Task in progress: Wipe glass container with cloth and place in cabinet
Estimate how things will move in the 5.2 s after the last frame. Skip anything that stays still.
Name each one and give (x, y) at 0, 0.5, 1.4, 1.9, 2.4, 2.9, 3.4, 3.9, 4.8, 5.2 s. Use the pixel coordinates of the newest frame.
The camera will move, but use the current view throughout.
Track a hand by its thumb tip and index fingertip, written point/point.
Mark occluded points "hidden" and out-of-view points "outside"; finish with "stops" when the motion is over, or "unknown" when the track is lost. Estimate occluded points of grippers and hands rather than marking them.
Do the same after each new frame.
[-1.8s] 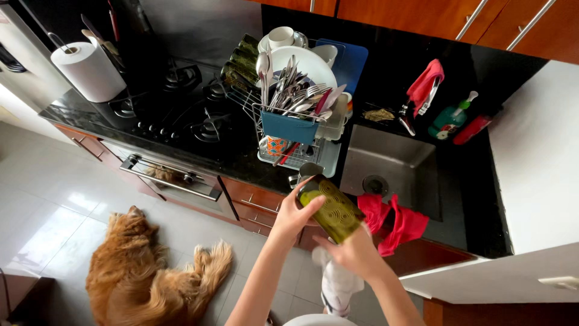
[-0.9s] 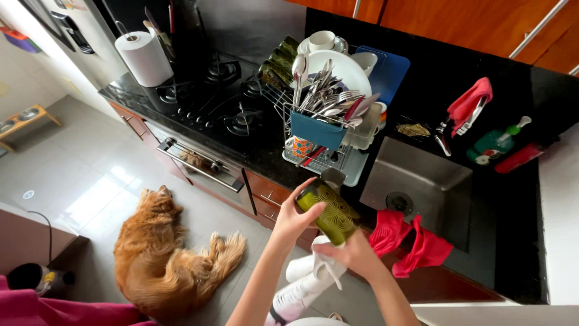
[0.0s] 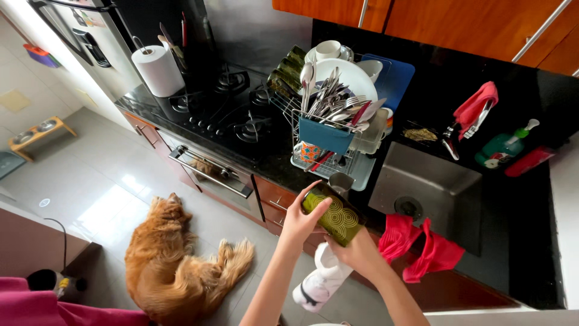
green patterned glass tumbler: (332, 214) (342, 212) (347, 211) (330, 209) (320, 207) (307, 214) (317, 209) (324, 211) (317, 209) (318, 211)
white printed dish cloth: (323, 276) (336, 282) (331, 272) (332, 267) (316, 264) (311, 283) (320, 260) (326, 273) (326, 258) (335, 260)
left hand: (330, 201)/(322, 181) (336, 221)/(325, 191) (338, 210)/(330, 180) (320, 197)/(311, 185) (309, 208)/(300, 180) (301, 204)/(294, 183) (322, 233)/(296, 175) (345, 233)/(320, 185) (329, 223)/(314, 189) (330, 229)/(321, 192)
right hand: (324, 241)/(324, 221) (344, 235)/(347, 214) (345, 232)/(348, 210) (319, 228)/(320, 210) (315, 224)/(315, 210) (300, 245)/(301, 214) (326, 199)/(343, 204) (347, 191)/(338, 201) (342, 207)/(342, 192) (326, 217)/(328, 200)

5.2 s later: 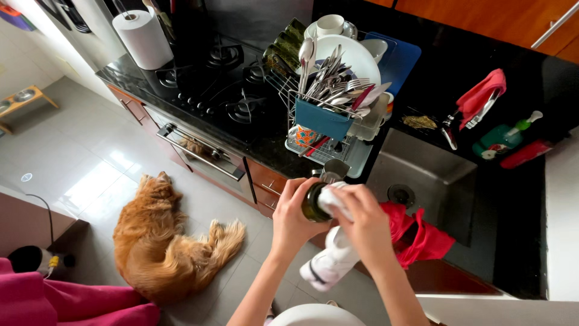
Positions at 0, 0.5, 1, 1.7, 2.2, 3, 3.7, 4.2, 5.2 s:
white printed dish cloth: (333, 254) (333, 241) (317, 253) (338, 240) (336, 257) (327, 256) (322, 261) (326, 253) (339, 250)
right hand: (325, 208)/(328, 191) (327, 204)/(330, 189) (318, 201)/(316, 191) (323, 201)/(327, 192) (322, 210)/(322, 199) (319, 213)/(314, 194) (314, 212)/(307, 201) (326, 205)/(320, 194) (344, 199)/(343, 190)

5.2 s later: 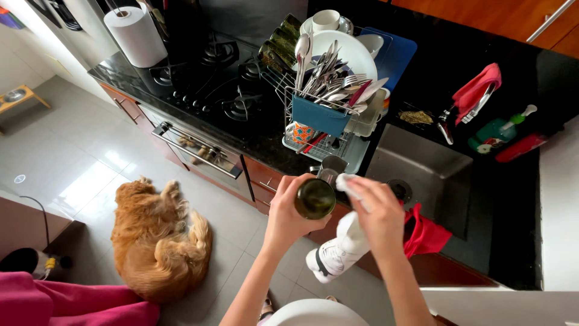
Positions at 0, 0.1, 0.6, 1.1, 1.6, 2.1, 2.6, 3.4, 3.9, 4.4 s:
green patterned glass tumbler: (315, 198) (316, 199) (305, 210) (320, 222) (352, 204) (353, 215) (311, 191) (232, 219) (148, 320) outside
white printed dish cloth: (341, 246) (344, 243) (315, 251) (328, 192) (334, 258) (364, 271) (336, 243) (242, 287) outside outside
left hand: (326, 220)/(316, 177) (330, 218)/(315, 177) (297, 181)/(294, 179) (316, 191)/(315, 184) (339, 175)/(336, 166) (344, 187)/(352, 174) (288, 175)/(300, 162) (198, 213)/(202, 197) outside outside
right hand: (345, 196)/(344, 187) (350, 194)/(356, 183) (320, 208)/(315, 187) (326, 203)/(328, 198) (360, 223)/(374, 186) (360, 230)/(360, 205) (354, 219)/(349, 207) (231, 249)/(232, 227) (155, 312)/(157, 294) outside

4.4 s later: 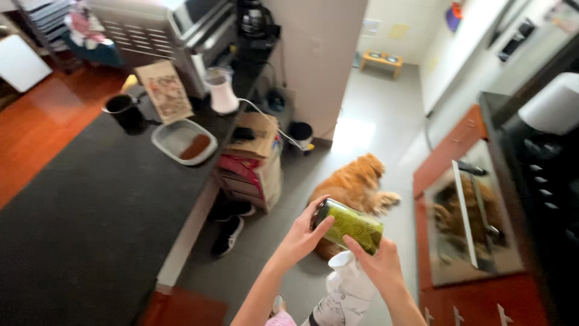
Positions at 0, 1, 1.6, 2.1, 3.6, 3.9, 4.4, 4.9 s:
green patterned glass tumbler: (347, 226) (296, 106) (276, 88) (265, 92) (252, 93) (254, 94) (259, 93) (232, 102)
white printed dish cloth: (346, 292) (288, 127) (261, 96) (255, 106) (246, 88) (248, 92) (249, 91) (250, 74)
clear grinder lid with yellow button: (217, 77) (221, 74) (219, 68) (198, 63) (225, 74) (225, 66) (203, 59) (202, 54)
left hand: (330, 217)/(330, 199) (226, 85)/(224, 62) (225, 79)/(223, 62) (208, 70)/(194, 56) (230, 87)/(227, 62) (233, 76)/(227, 58) (218, 67)/(203, 51) (215, 63)/(202, 46)
right hand: (346, 239)/(350, 234) (292, 108)/(301, 114) (271, 86)/(279, 93) (261, 94)/(270, 102) (246, 94)/(259, 101) (247, 94)/(255, 99) (252, 96)/(266, 101) (231, 107)/(237, 107)

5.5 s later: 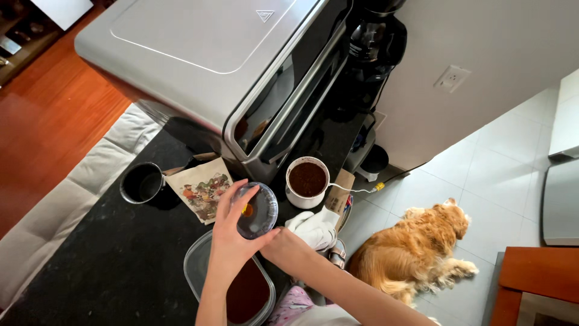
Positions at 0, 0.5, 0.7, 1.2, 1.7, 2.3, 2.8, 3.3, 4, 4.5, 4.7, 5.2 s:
white printed dish cloth: (314, 228) (312, 232) (315, 230) (327, 239) (327, 239) (327, 239) (327, 239) (327, 239) (327, 239) (322, 244) (343, 263) (352, 283)
clear grinder lid with yellow button: (255, 210) (260, 210) (266, 209) (311, 177) (313, 174) (313, 173) (312, 174) (314, 177) (313, 175) (312, 174) (306, 177) (306, 177)
left hand: (276, 229)/(259, 189) (280, 229)/(267, 190) (286, 230)/(271, 189) (320, 204)/(319, 160) (325, 196)/(319, 158) (331, 188)/(311, 155) (322, 194)/(315, 156) (315, 199)/(326, 166) (309, 198)/(327, 167) (311, 202)/(330, 164) (307, 216)/(321, 174) (280, 252)/(271, 214)
right hand: (263, 247)/(263, 251) (256, 249)/(261, 250) (275, 246)/(283, 251) (319, 216)/(335, 176) (307, 198)/(321, 175) (317, 198)/(324, 179) (310, 201)/(320, 182) (300, 205)/(320, 183) (298, 204)/(318, 185) (308, 208)/(328, 185) (340, 222)/(340, 214) (354, 247)/(361, 232)

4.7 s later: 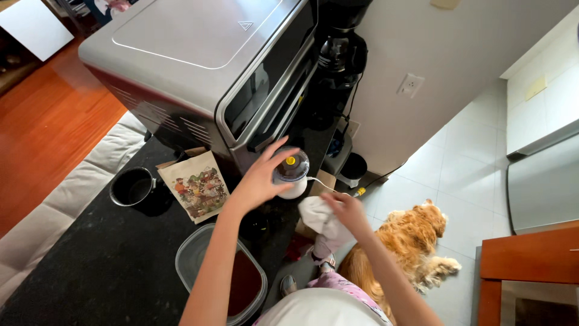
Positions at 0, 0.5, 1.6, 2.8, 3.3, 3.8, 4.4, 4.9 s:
green patterned glass tumbler: (256, 224) (255, 223) (291, 221) (262, 208) stops
white printed dish cloth: (324, 224) (333, 242) (304, 240) (292, 225) (301, 232) (310, 232) (335, 222) (309, 244)
illustrated paper coffee bag: (194, 186) (194, 186) (194, 186) (193, 184) (199, 191) (200, 232) (310, 254) (250, 213)
left hand: (290, 193)/(300, 154) (268, 237)/(257, 201) (252, 210)/(231, 184) (212, 212)/(178, 187) (206, 219)/(183, 195) (208, 228)/(199, 215) (276, 249)/(268, 218) (237, 231)/(228, 210)
right hand: (321, 203)/(321, 197) (335, 224)/(341, 211) (278, 244)/(302, 206) (270, 247)/(287, 206) (300, 237)/(299, 219) (306, 246)/(314, 214) (338, 249)/(342, 224) (311, 258)/(322, 224)

